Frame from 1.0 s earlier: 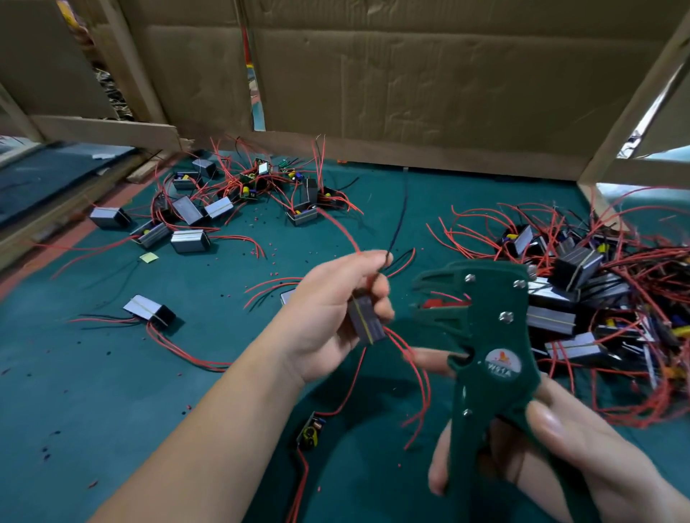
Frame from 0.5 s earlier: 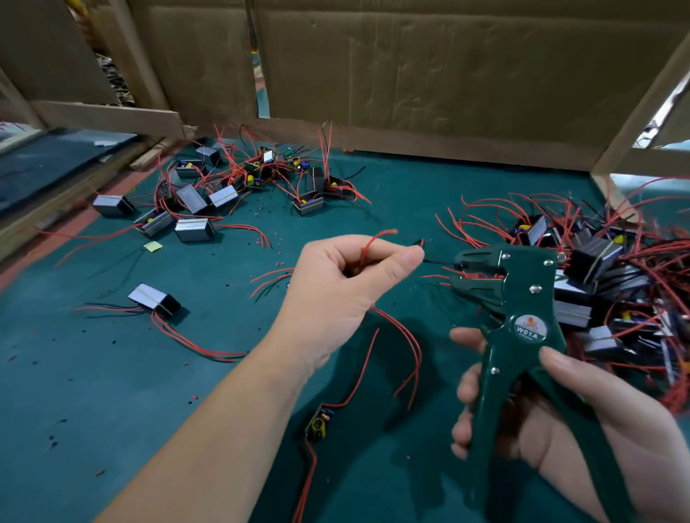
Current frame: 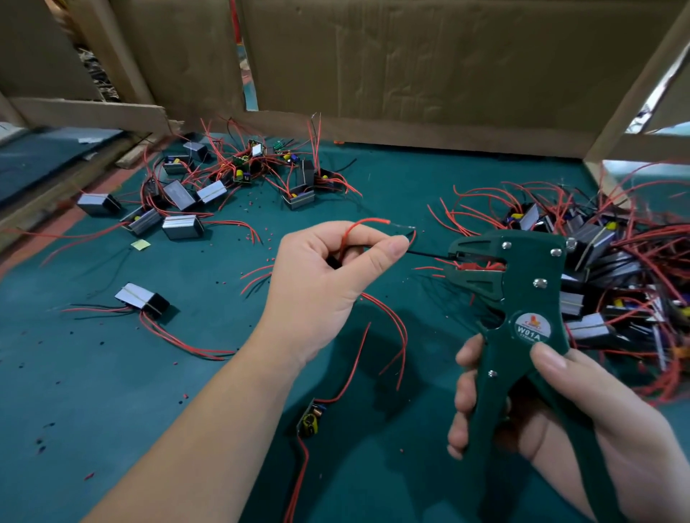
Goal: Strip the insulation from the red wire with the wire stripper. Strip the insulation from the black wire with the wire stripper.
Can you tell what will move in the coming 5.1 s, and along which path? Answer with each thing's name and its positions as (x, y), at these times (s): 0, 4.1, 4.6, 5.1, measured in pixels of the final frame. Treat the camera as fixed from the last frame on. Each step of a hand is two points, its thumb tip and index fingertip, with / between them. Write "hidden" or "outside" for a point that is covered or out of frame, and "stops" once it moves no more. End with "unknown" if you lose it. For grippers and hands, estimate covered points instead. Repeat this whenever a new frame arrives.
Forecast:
grey box module with red and black wires: hidden (352, 288) (312, 271) (316, 255)

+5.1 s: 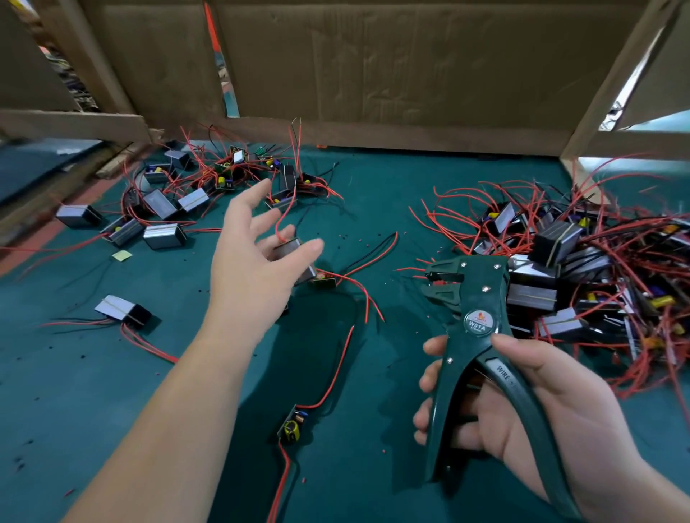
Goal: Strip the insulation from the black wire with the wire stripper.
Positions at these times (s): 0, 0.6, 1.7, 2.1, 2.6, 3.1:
green wire stripper: (478, 326) (519, 314) (488, 324) (483, 329) (474, 323) (412, 351)
grey box module with red and black wires: (293, 260) (689, 213) (672, 258) stops
small bare circuit board with red wires: (291, 427) hidden (296, 411) (262, 267) hidden hidden
left hand: (317, 239)/(274, 178) (506, 20)/(481, 69) (335, 447)/(299, 395) (297, 265)/(258, 207) (298, 273)/(299, 244) (288, 293)/(301, 263)
right hand: (518, 372)/(416, 359) (571, 368)/(439, 338) (525, 369)/(416, 348) (522, 373)/(414, 353) (506, 428)/(443, 343) (416, 444)/(406, 309)

